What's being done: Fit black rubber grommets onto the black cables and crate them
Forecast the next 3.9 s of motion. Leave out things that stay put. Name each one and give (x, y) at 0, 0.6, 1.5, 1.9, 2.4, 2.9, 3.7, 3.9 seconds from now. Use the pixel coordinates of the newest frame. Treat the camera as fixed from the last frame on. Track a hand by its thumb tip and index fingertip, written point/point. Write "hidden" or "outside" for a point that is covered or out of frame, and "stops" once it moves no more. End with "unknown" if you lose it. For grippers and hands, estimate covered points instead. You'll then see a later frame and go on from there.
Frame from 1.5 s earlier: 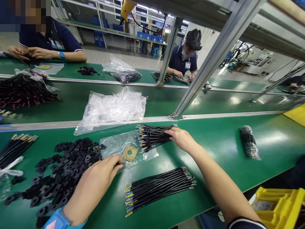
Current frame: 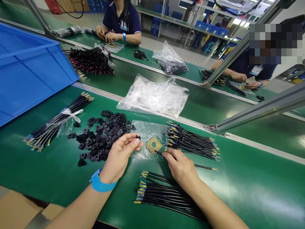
black cable with coloured wire tips: (186, 163) (184, 166) (187, 174) (185, 185) (183, 185) (201, 141) hidden hidden
black rubber grommet: (138, 138) (147, 147) (155, 164) (159, 175) (162, 177) (187, 134) hidden hidden
left hand: (142, 139)/(138, 136) (150, 149)/(145, 145) (158, 169)/(155, 162) (161, 177)/(160, 173) (162, 181)/(162, 172) (129, 140)/(127, 135) (140, 153)/(140, 154) (139, 153)/(142, 149)
right hand: (171, 158)/(163, 155) (177, 161)/(166, 152) (177, 176)/(167, 168) (169, 179)/(163, 181) (166, 177)/(164, 188) (199, 144)/(192, 136) (163, 181)/(163, 179) (166, 174)/(164, 174)

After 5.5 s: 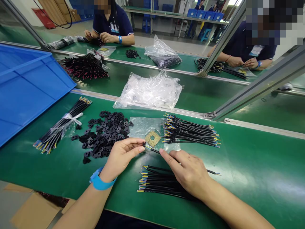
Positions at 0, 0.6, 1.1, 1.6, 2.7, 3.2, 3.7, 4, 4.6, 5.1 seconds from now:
black cable with coloured wire tips: (183, 162) (177, 168) (177, 172) (197, 133) hidden hidden hidden hidden hidden hidden
black rubber grommet: (144, 144) (152, 161) (156, 168) (179, 128) hidden hidden hidden hidden hidden hidden
black cable with coloured wire tips: hidden hidden hidden hidden (178, 158) (185, 155) (177, 156) (175, 158) (183, 160) (178, 173)
black rubber grommet: hidden hidden hidden hidden (128, 138) (132, 139) (138, 139) (140, 144) (152, 157) (158, 168)
left hand: (146, 148)/(145, 142) (153, 163)/(154, 159) (158, 170)/(161, 162) (118, 130)/(118, 124) (131, 138)/(131, 135) (136, 148)/(137, 148) (140, 142)/(138, 139) (142, 144)/(140, 141) (153, 160)/(152, 155) (159, 170)/(161, 167)
right hand: (174, 160)/(161, 151) (164, 165)/(159, 165) (159, 168)/(159, 178) (189, 136)/(181, 129) (168, 155)/(164, 156) (172, 153)/(165, 151) (171, 152)/(160, 146) (170, 156)/(159, 149) (171, 164)/(159, 156) (160, 168)/(161, 177)

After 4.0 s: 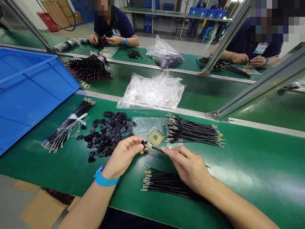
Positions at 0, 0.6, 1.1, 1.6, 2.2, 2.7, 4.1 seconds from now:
black cable with coloured wire tips: (178, 157) (186, 160) (182, 173) (182, 173) (195, 126) hidden hidden
black rubber grommet: (144, 144) (155, 157) (161, 168) (163, 167) (184, 122) hidden hidden
black cable with coloured wire tips: hidden hidden hidden hidden hidden (178, 175) (180, 162)
left hand: (146, 144)/(144, 141) (157, 160)/(156, 155) (163, 169)/(164, 166) (150, 169)/(152, 145) (133, 138)/(132, 135) (140, 144)/(142, 146) (147, 148)/(140, 143)
right hand: (174, 156)/(162, 148) (175, 164)/(162, 156) (164, 167)/(165, 176) (164, 165)/(165, 179) (193, 126)/(186, 117) (166, 176)/(166, 174) (173, 157)/(160, 150)

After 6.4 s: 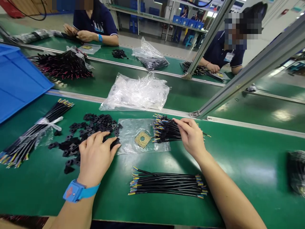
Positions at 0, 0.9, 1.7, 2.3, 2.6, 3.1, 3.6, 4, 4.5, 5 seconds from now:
black cable with coloured wire tips: hidden (167, 160) (172, 153) (165, 159) (166, 160) (166, 160) (167, 171) (182, 144) (181, 130) hidden
black rubber grommet: hidden (116, 140) (126, 141) (131, 147) (138, 152) (142, 158) (147, 167) (165, 141) (171, 129) hidden
left hand: (117, 142)/(116, 140) (119, 140)/(120, 138) (128, 144)/(129, 138) (131, 147)/(133, 142) (140, 153)/(141, 147) (143, 161)/(139, 138) (147, 172)/(146, 142) (113, 139)/(109, 127) (125, 146)/(123, 145) (130, 150)/(127, 151)
right hand: (179, 125)/(172, 119) (155, 158)/(152, 158) (160, 149)/(151, 144) (160, 159)/(145, 152) (161, 159)/(146, 153) (157, 162)/(150, 157) (149, 166)/(149, 175) (168, 145)/(164, 144) (178, 128)/(174, 128) (171, 133)/(168, 127)

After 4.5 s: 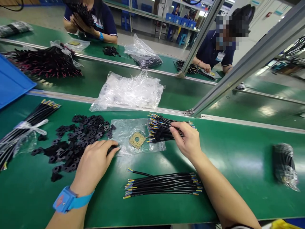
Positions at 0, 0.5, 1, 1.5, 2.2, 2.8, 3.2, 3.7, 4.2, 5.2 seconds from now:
black cable with coloured wire tips: hidden hidden hidden hidden (161, 169) (161, 170) (164, 153) (165, 151) (160, 158) (162, 172)
black rubber grommet: (113, 148) (114, 154) (116, 152) (118, 151) (119, 147) (119, 148) (119, 148) (121, 144) (125, 151) (140, 170)
left hand: (118, 148)/(117, 147) (123, 152)/(120, 153) (123, 154)/(125, 156) (122, 151)/(122, 150) (123, 148)/(123, 146) (122, 148)/(123, 146) (122, 148)/(123, 146) (122, 147)/(121, 143) (125, 152)/(125, 150) (142, 169)/(142, 166)
right hand: (172, 127)/(169, 127) (166, 132)/(162, 126) (149, 182)/(150, 178) (151, 179)/(151, 182) (146, 180)/(147, 176) (146, 173)/(147, 173) (152, 149)/(148, 150) (154, 149)/(146, 144) (151, 158)/(141, 153) (144, 168)/(143, 174)

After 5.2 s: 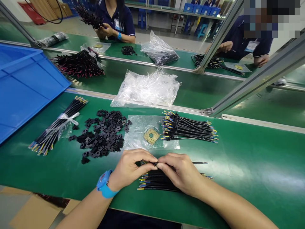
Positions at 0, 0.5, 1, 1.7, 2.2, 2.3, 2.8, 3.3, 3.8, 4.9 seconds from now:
black cable with coloured wire tips: (176, 170) (177, 168) (195, 137) hidden hidden hidden hidden hidden hidden hidden
black rubber grommet: (155, 164) (156, 162) (181, 134) hidden hidden hidden hidden hidden hidden hidden
black cable with coloured wire tips: (175, 162) (175, 162) (175, 162) (178, 163) (185, 152) (185, 153) (182, 152) (175, 158) (178, 157) (190, 152)
black rubber grommet: hidden hidden hidden hidden (126, 134) (126, 135) (131, 130) (142, 143) (149, 149) (171, 148)
left hand: (156, 164)/(157, 161) (158, 166)/(157, 158) (118, 128)/(117, 122) (127, 134)/(128, 131) (127, 135)/(124, 131) (127, 135)/(125, 133) (133, 133)/(133, 129) (143, 142)/(142, 140) (151, 153)/(150, 148) (123, 129)/(123, 123)
right hand: (159, 163)/(157, 169) (158, 163)/(156, 167) (187, 136)/(182, 134) (167, 156)/(168, 155) (168, 145)/(162, 144) (167, 146)/(161, 145) (170, 146)/(161, 141) (166, 154)/(156, 148) (170, 159)/(158, 152) (173, 150)/(171, 152)

